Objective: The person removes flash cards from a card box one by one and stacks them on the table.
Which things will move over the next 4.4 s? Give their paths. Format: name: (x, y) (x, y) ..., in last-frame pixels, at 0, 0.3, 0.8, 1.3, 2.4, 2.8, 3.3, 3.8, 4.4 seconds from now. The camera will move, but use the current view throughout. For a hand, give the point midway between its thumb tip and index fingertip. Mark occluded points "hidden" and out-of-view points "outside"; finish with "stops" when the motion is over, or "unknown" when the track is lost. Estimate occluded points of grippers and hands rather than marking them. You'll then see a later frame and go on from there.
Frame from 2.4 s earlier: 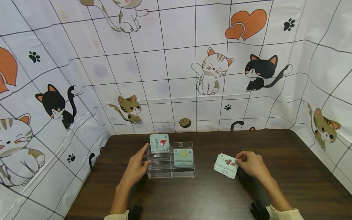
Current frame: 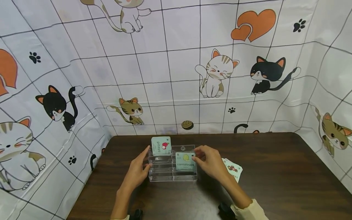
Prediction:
green cantaloupe flash card: (185, 161) (185, 161) (185, 161) (189, 155) (203, 154) (208, 154) (211, 154) (218, 157) (224, 161)
right hand: (194, 155) (194, 155) (193, 158) (199, 153) (213, 149) (218, 149) (221, 149) (227, 153) (233, 157)

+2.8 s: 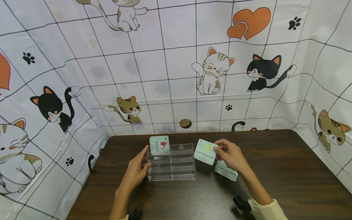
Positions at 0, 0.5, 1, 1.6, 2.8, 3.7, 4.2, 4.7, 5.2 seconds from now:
green cantaloupe flash card: (206, 152) (209, 152) (215, 155) (222, 159) (228, 165) (229, 167) (228, 167) (228, 168) (223, 170)
right hand: (216, 147) (219, 147) (225, 151) (231, 154) (238, 159) stops

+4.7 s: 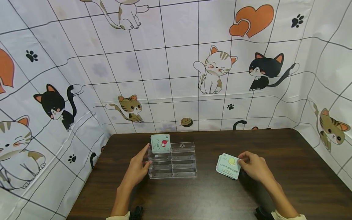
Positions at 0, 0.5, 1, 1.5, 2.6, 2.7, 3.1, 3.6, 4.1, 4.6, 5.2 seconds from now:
right hand: (240, 159) (238, 159) (230, 155) (220, 149) (202, 143) (201, 143) (194, 142) (185, 140) (182, 140) (179, 139) (171, 138)

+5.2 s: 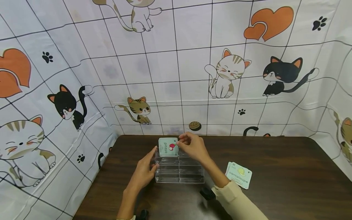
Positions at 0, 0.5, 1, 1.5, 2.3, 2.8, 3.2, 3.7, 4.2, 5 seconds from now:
green pitaya flash card: (168, 147) (168, 147) (169, 145) (169, 143) (178, 138) (185, 138) (192, 140) (202, 144) (212, 148) (225, 153)
right hand: (179, 141) (178, 141) (179, 140) (180, 139) (190, 136) (197, 136) (205, 137) (215, 141) (224, 145) (237, 150)

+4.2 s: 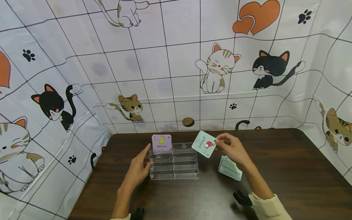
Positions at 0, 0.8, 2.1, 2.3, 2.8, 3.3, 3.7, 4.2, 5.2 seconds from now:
green pitaya flash card: (205, 144) (217, 148) (236, 164) (235, 165) (235, 166) (232, 169) stops
right hand: (217, 140) (229, 145) (247, 159) (246, 160) (245, 161) (242, 159) (230, 154) (205, 147) (185, 141)

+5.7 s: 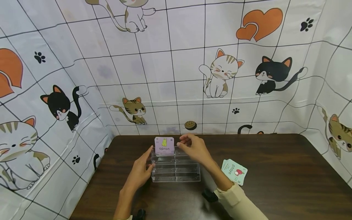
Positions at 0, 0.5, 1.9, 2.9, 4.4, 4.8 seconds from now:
purple apron flash card: (164, 146) (164, 146) (167, 141) (175, 137) (206, 144) (215, 146)
right hand: (180, 142) (175, 142) (176, 138) (185, 136) (217, 143) (226, 146)

